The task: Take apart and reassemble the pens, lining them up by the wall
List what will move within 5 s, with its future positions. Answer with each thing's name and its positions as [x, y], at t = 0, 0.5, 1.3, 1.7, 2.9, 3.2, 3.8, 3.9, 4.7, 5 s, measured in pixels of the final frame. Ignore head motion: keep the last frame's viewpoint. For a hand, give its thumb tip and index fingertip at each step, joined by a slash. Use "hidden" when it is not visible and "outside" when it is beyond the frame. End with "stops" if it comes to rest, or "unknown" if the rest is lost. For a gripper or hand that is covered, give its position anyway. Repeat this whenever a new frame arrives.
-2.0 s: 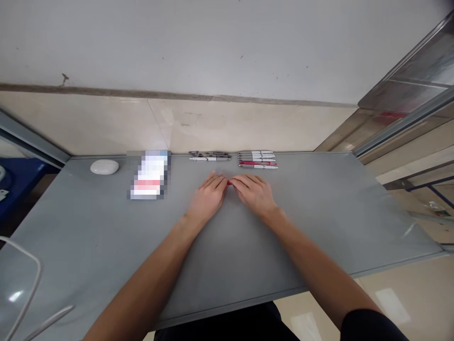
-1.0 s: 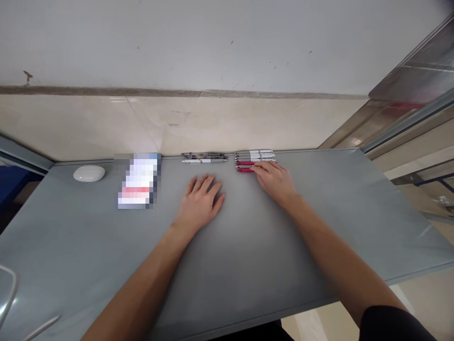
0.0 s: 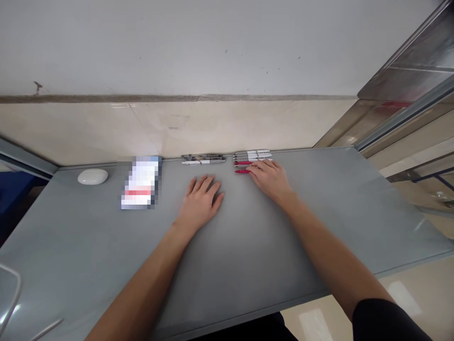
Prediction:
white pen barrel: [195, 163] [195, 163] [195, 163] [195, 163] [211, 170] [209, 190] [218, 198] [218, 198] [223, 205] [221, 203]
gray pen grip section: [217, 162] [217, 162] [217, 162] [217, 162] [222, 167] [221, 168] [230, 175] [230, 175] [233, 181] [232, 180]
left hand: [221, 195]/[221, 185] [221, 194]/[221, 184] [213, 193]/[214, 181] [208, 179]/[209, 170] [207, 170]/[212, 171] [217, 179]/[220, 178] [227, 193]/[228, 191] [227, 193]/[228, 190] [229, 199]/[233, 198] [230, 199]/[230, 202]
right hand: [254, 171]/[248, 171] [252, 171]/[245, 168] [223, 194]/[217, 184] [222, 196]/[218, 184] [223, 194]/[218, 185] [231, 175]/[224, 170] [235, 167]/[234, 167] [234, 169]/[234, 168] [234, 174]/[237, 174] [232, 173]/[236, 173]

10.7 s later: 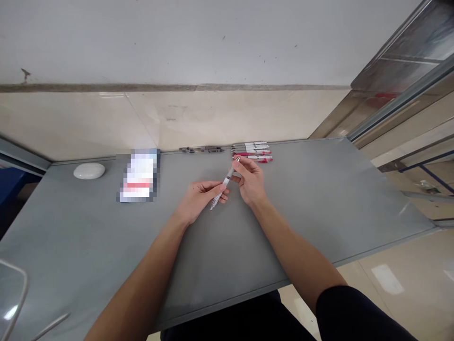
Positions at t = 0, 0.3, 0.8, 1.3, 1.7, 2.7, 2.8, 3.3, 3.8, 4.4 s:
white pen barrel: [220, 193] [220, 195] [221, 193] [221, 194] [223, 189] [217, 199] [217, 199] [209, 191] [200, 186] [202, 185]
gray pen grip section: [231, 170] [230, 172] [232, 172] [231, 171] [232, 171] [240, 160] [244, 156] [236, 154] [217, 155] hidden
black ink refill: hidden hidden hidden hidden hidden [228, 177] [228, 175] [206, 165] [196, 160] [198, 162]
left hand: [226, 186]/[228, 188] [228, 188]/[230, 194] [230, 189]/[229, 189] [229, 186]/[231, 191] [231, 188]/[230, 190] [226, 186]/[229, 183] [226, 187]/[228, 183] [211, 178]/[214, 172] [201, 174]/[203, 167] [203, 174]/[205, 166]
right hand: [235, 163]/[236, 160] [232, 164]/[234, 160] [235, 163]/[238, 161] [235, 162]/[237, 159] [234, 163]/[238, 160] [245, 155]/[245, 150] [251, 151]/[251, 147] [242, 147]/[243, 145] [216, 154]/[210, 153] [218, 154]/[212, 156]

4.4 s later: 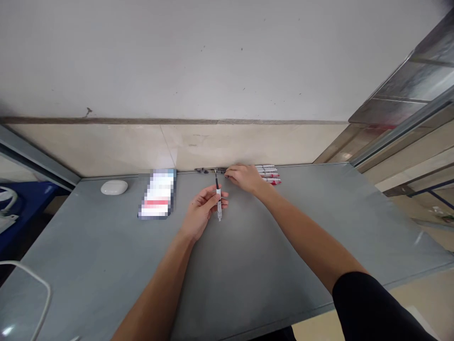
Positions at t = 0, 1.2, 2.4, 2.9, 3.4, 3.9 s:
white pen barrel: [219, 205] [227, 213] [236, 218] [231, 213] [223, 203] [222, 202]
black ink refill: [217, 183] [233, 190] [247, 200] [257, 194] [245, 204] [244, 205]
left hand: [221, 194]/[222, 187] [232, 204]/[233, 196] [245, 217]/[245, 215] [236, 205]/[239, 205] [224, 195]/[227, 193] [225, 196]/[226, 193]
right hand: [232, 175]/[226, 177] [244, 189]/[243, 184] [254, 189]/[255, 186] [266, 181]/[265, 179] [249, 192]/[245, 187] [248, 192]/[245, 188]

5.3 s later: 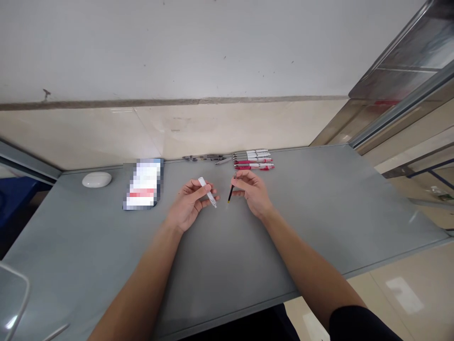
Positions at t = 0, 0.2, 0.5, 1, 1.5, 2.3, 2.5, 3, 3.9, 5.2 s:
white pen barrel: [208, 192] [208, 192] [208, 192] [207, 188] [208, 189] [210, 190] [210, 191] [214, 185] [214, 192] [215, 193]
left hand: [211, 185]/[206, 187] [211, 186]/[204, 189] [211, 185]/[204, 188] [207, 180]/[208, 180] [206, 181]/[210, 177] [208, 183]/[204, 184] [209, 183]/[204, 184] [214, 179]/[204, 179] [213, 186]/[213, 180] [214, 186]/[215, 180]

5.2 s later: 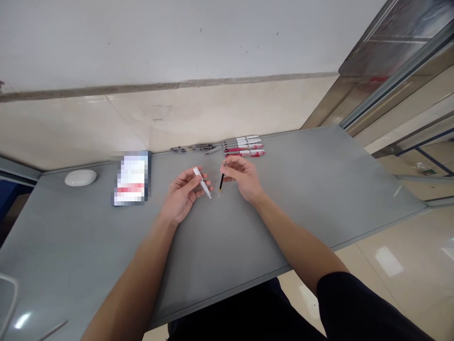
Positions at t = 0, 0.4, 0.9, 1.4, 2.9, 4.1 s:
white pen barrel: [203, 183] [202, 183] [200, 183] [200, 183] [195, 180] [194, 180]
left hand: [201, 176]/[203, 170] [201, 176]/[203, 169] [197, 174]/[201, 168] [198, 175]/[202, 168] [194, 173]/[187, 169] [194, 173]/[188, 169]

